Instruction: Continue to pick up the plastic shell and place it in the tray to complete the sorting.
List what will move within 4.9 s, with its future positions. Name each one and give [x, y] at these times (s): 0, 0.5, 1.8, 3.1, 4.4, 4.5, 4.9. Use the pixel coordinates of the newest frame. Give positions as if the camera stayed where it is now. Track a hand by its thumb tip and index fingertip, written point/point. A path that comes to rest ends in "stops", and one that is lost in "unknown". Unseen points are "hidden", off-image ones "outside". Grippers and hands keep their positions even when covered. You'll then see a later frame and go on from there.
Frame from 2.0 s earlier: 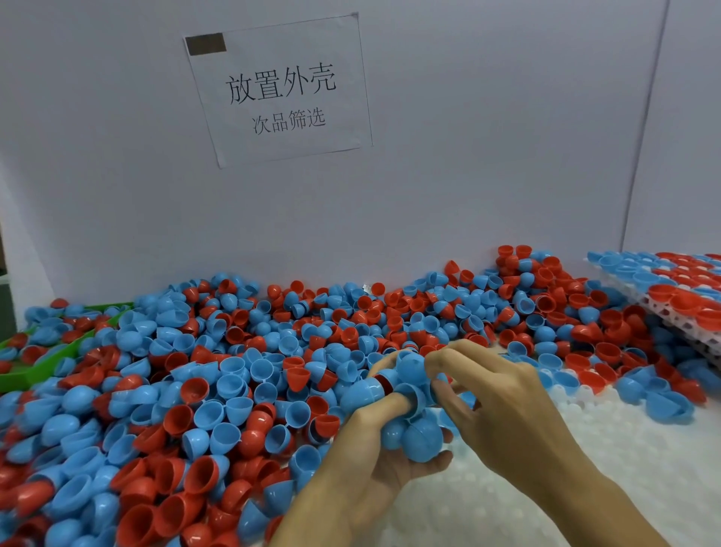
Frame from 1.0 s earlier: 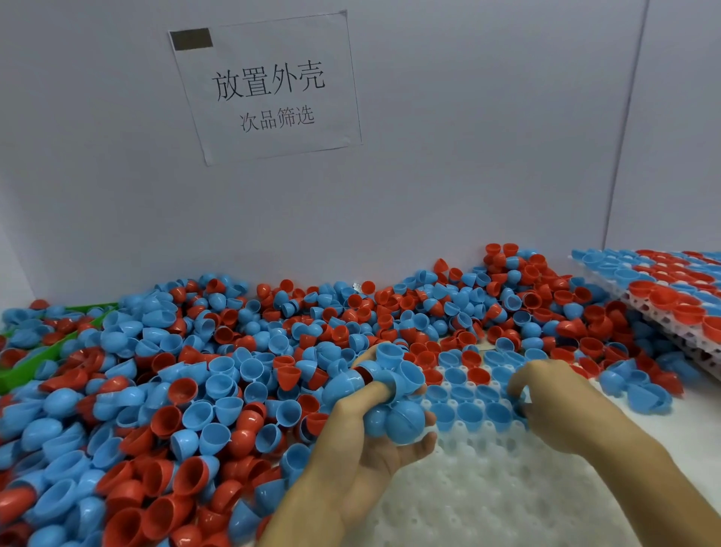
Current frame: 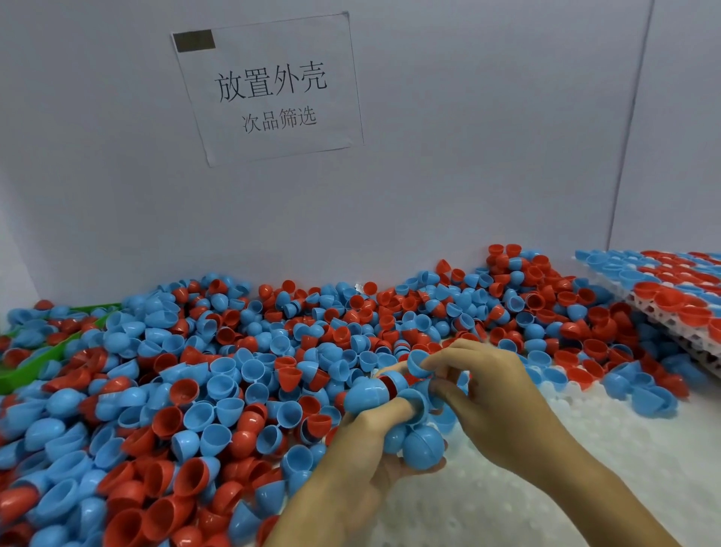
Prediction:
handful of mostly blue plastic shells: [397, 417] [378, 403] [382, 404] [385, 402] [378, 406] stops
blue plastic shell: [420, 363] [489, 353] hidden hidden [562, 417] stops
blue plastic shell: hidden hidden hidden [434, 373] [589, 406] [584, 414] [586, 416]
left hand: [420, 399]/[434, 370] [404, 396]/[415, 375] [408, 400]/[416, 377] [413, 394]/[432, 369] [402, 396]/[410, 377] [403, 398]/[409, 377] [401, 393]/[412, 389]
right hand: [431, 384]/[413, 373] [492, 347]/[476, 332] [503, 372]/[479, 346] [415, 384]/[419, 367] [592, 396]/[573, 389] [577, 413]/[560, 397] [528, 376]/[519, 358]

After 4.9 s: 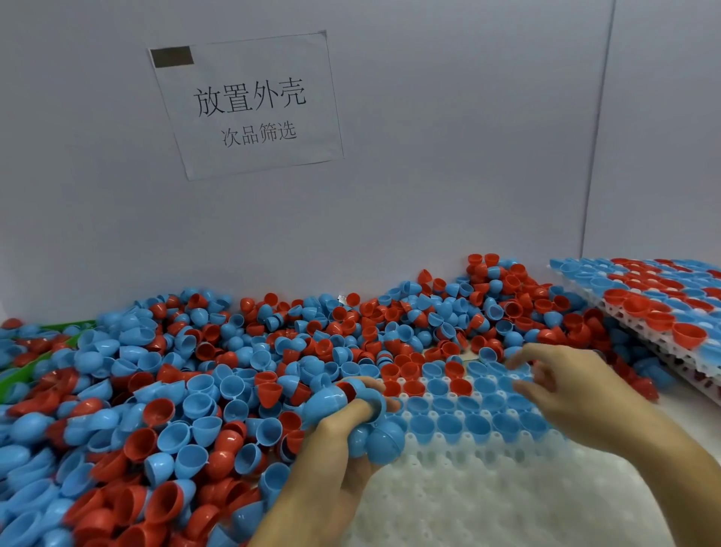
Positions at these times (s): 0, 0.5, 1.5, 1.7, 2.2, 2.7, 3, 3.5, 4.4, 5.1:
handful of mostly blue plastic shells: [356, 420] [363, 420] [367, 419] [364, 417] [358, 419] [330, 404] [316, 391] [329, 396] [347, 420] [348, 426]
blue plastic shell: hidden [392, 439] [408, 379] [407, 376] [406, 377] [425, 368] [426, 369] [427, 368] hidden [442, 364]
left hand: [380, 406]/[390, 402] [390, 409]/[394, 398] [403, 405]/[384, 405] [400, 407]/[380, 405] [409, 409]/[382, 404] [365, 391]/[348, 385] [340, 384]/[327, 385] [358, 381]/[348, 386] [398, 409]/[398, 397] [399, 412]/[399, 394]
right hand: [505, 384]/[497, 366] [383, 404]/[376, 403] [395, 386]/[407, 369] [402, 382]/[408, 367] [393, 400]/[399, 361] [415, 398]/[418, 356] [418, 399]/[416, 355] [414, 390]/[421, 362] [433, 362]/[423, 363] [443, 383]/[442, 379]

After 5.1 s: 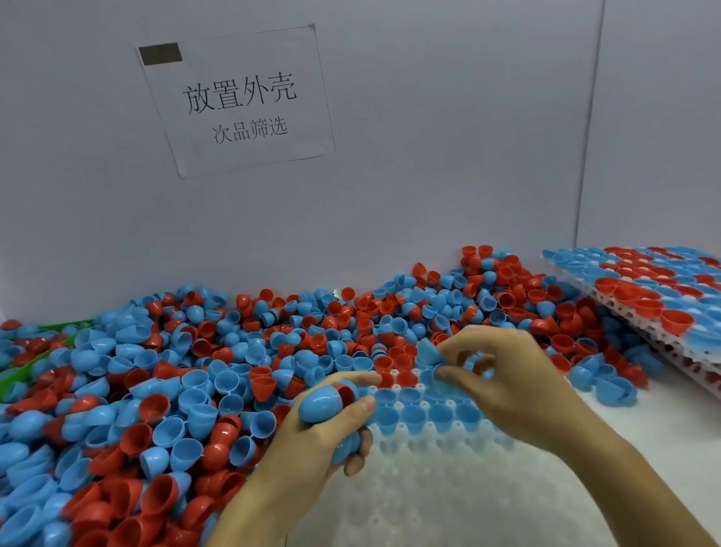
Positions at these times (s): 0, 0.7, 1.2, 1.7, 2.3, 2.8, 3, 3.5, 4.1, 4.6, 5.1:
handful of mostly blue plastic shells: [337, 416] [338, 413] [339, 415] [328, 409] [329, 404] [306, 395] [307, 397] [317, 398] [342, 406] [339, 398] [320, 400]
blue plastic shell: [428, 354] [586, 380] [576, 408] [579, 409] hidden hidden hidden hidden hidden hidden hidden
blue plastic shell: hidden hidden hidden hidden [383, 397] [398, 232] [219, 156] hidden hidden hidden hidden
blue plastic shell: hidden hidden hidden hidden hidden hidden hidden [305, 395] [345, 385] [362, 382] [366, 380]
left hand: [386, 401]/[386, 384] [377, 408]/[386, 387] [379, 408]/[386, 387] [367, 406]/[378, 385] [357, 399]/[357, 388] [327, 401]/[320, 394] [327, 402]/[322, 395] [335, 393]/[341, 379] [359, 402]/[356, 363] [366, 380]/[348, 360] [330, 366]/[328, 368]
right hand: [431, 373]/[429, 369] [577, 381]/[576, 380] [563, 401]/[553, 390] [563, 367]/[547, 360] [367, 397]/[362, 381] [390, 214]/[407, 200] [197, 173]/[249, 138] [285, 389]/[276, 374] [347, 377]/[339, 376] [361, 380]/[348, 355] [362, 367]/[362, 373]

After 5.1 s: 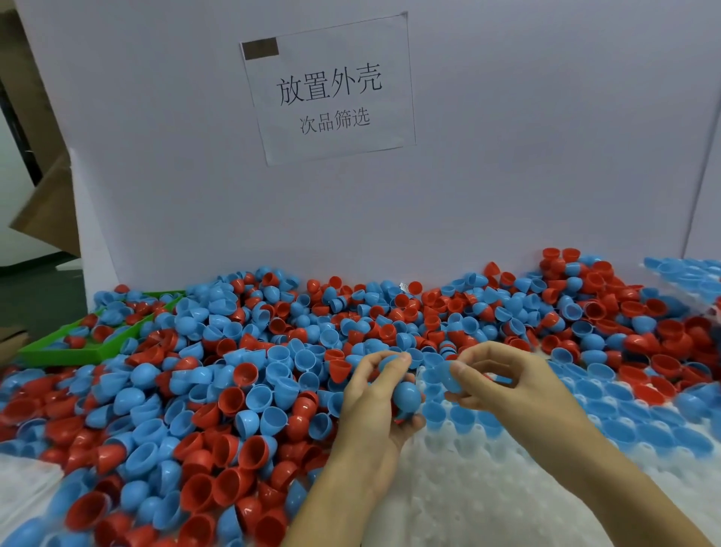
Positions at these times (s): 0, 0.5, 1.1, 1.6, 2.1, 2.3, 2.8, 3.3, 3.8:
handful of mostly blue plastic shells: [401, 389] [402, 385] [405, 384] [422, 382] [395, 380] [392, 380] [391, 379] [404, 382] [374, 376]
blue plastic shell: [453, 377] [590, 146] hidden hidden hidden hidden hidden hidden hidden
pair of blue plastic shells: hidden hidden hidden [444, 366] [450, 363] [448, 372] [432, 390] [440, 404] [447, 438]
pair of red plastic shells: hidden hidden hidden [417, 374] [381, 370] [379, 369] [378, 368] [396, 369] [365, 368]
left hand: [412, 357]/[410, 360] [417, 361]/[408, 357] [430, 351]/[422, 357] [458, 382]/[446, 359] [419, 366]/[407, 350] [415, 356]/[405, 348] [415, 355]/[408, 352] [434, 369]/[430, 362] [393, 351]/[395, 354]
right hand: [449, 362]/[449, 369] [567, 136]/[568, 151] [412, 358]/[394, 352] [449, 371]/[444, 352] [443, 373]/[456, 356] [431, 383]/[447, 364] [420, 397]/[425, 401] [433, 409]/[429, 395] [426, 419]/[428, 422]

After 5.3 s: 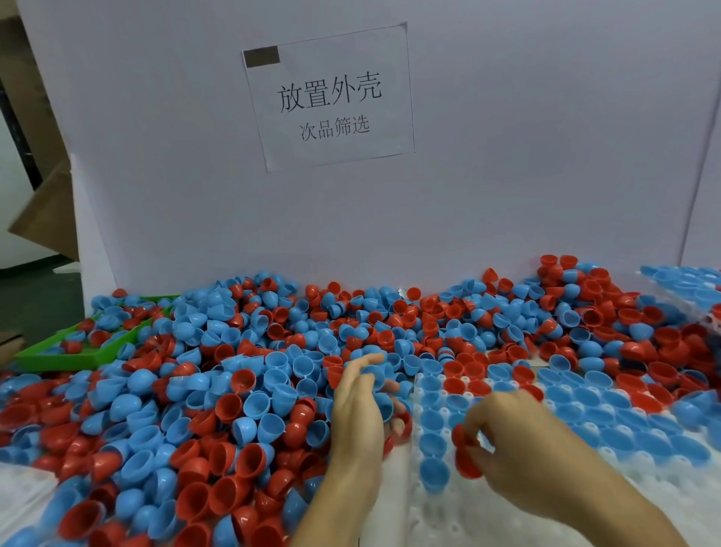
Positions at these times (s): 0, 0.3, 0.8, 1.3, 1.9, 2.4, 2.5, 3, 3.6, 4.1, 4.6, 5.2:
handful of mostly blue plastic shells: [384, 400] [395, 401] [429, 407] [425, 380] hidden hidden hidden hidden hidden hidden hidden hidden
pair of red plastic shells: [465, 451] [461, 465] stops
pair of blue plastic shells: hidden hidden [445, 398] [451, 401] [469, 413] [498, 469] [501, 470] hidden hidden hidden [501, 475] [501, 475]
handful of red and blue plastic shells: hidden hidden hidden hidden hidden hidden hidden hidden [377, 296] [372, 287] [440, 365] [414, 381]
left hand: [371, 371]/[396, 359] [390, 380]/[411, 354] [447, 397]/[450, 376] [435, 372]/[427, 360] [489, 436]/[469, 393] [436, 379]/[437, 373] [420, 367]/[424, 357] [412, 318]/[391, 286] [390, 317]/[385, 300] [386, 277]/[375, 269] [464, 373]/[433, 333] [456, 379]/[413, 352]
right hand: [455, 444]/[459, 456] [460, 455]/[477, 471] [432, 399]/[413, 356] [451, 390]/[443, 386] [464, 403]/[466, 417] [502, 470]/[509, 472] [506, 467]/[524, 472] [477, 412]/[462, 405] [459, 406]/[449, 392] [469, 402]/[454, 393] [468, 351]/[452, 349] [420, 390]/[429, 382]

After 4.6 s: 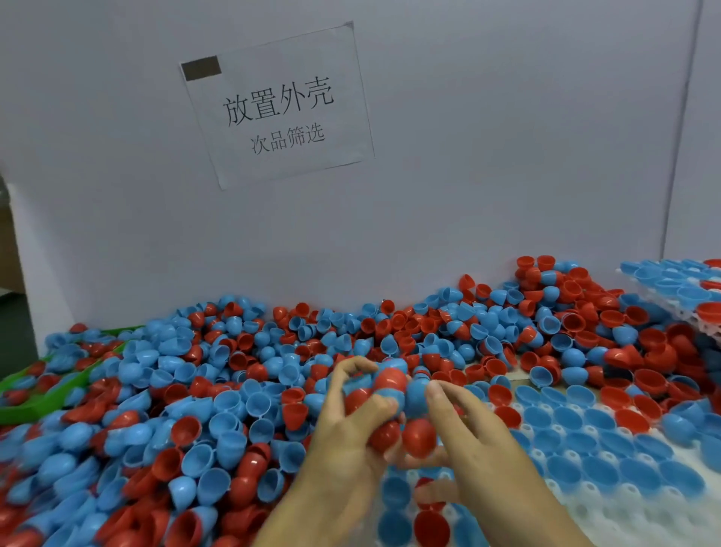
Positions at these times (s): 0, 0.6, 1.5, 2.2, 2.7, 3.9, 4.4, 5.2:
handful of red and blue plastic shells: [391, 406] [362, 428] [335, 416] [335, 419] [336, 420] [356, 424] [357, 425] [336, 417]
blue plastic shell: [418, 396] [400, 406] [366, 425] [386, 441] [396, 448] [512, 526] hidden hidden
red plastic shell: [419, 436] hidden hidden [367, 445] [371, 444] [391, 445] [401, 458] [363, 518]
left hand: [417, 416]/[385, 366] [404, 428]/[361, 392] [391, 410]/[333, 391] [356, 404]/[319, 393] [359, 406]/[321, 393] [373, 412]/[344, 382] [383, 416]/[355, 383] [362, 405]/[334, 393]
right hand: [418, 392]/[408, 384] [373, 434]/[379, 427] [363, 457]/[350, 412] [394, 430]/[376, 412] [390, 438]/[386, 416] [517, 521]/[508, 508] [377, 460]/[389, 479] [364, 505]/[341, 492]

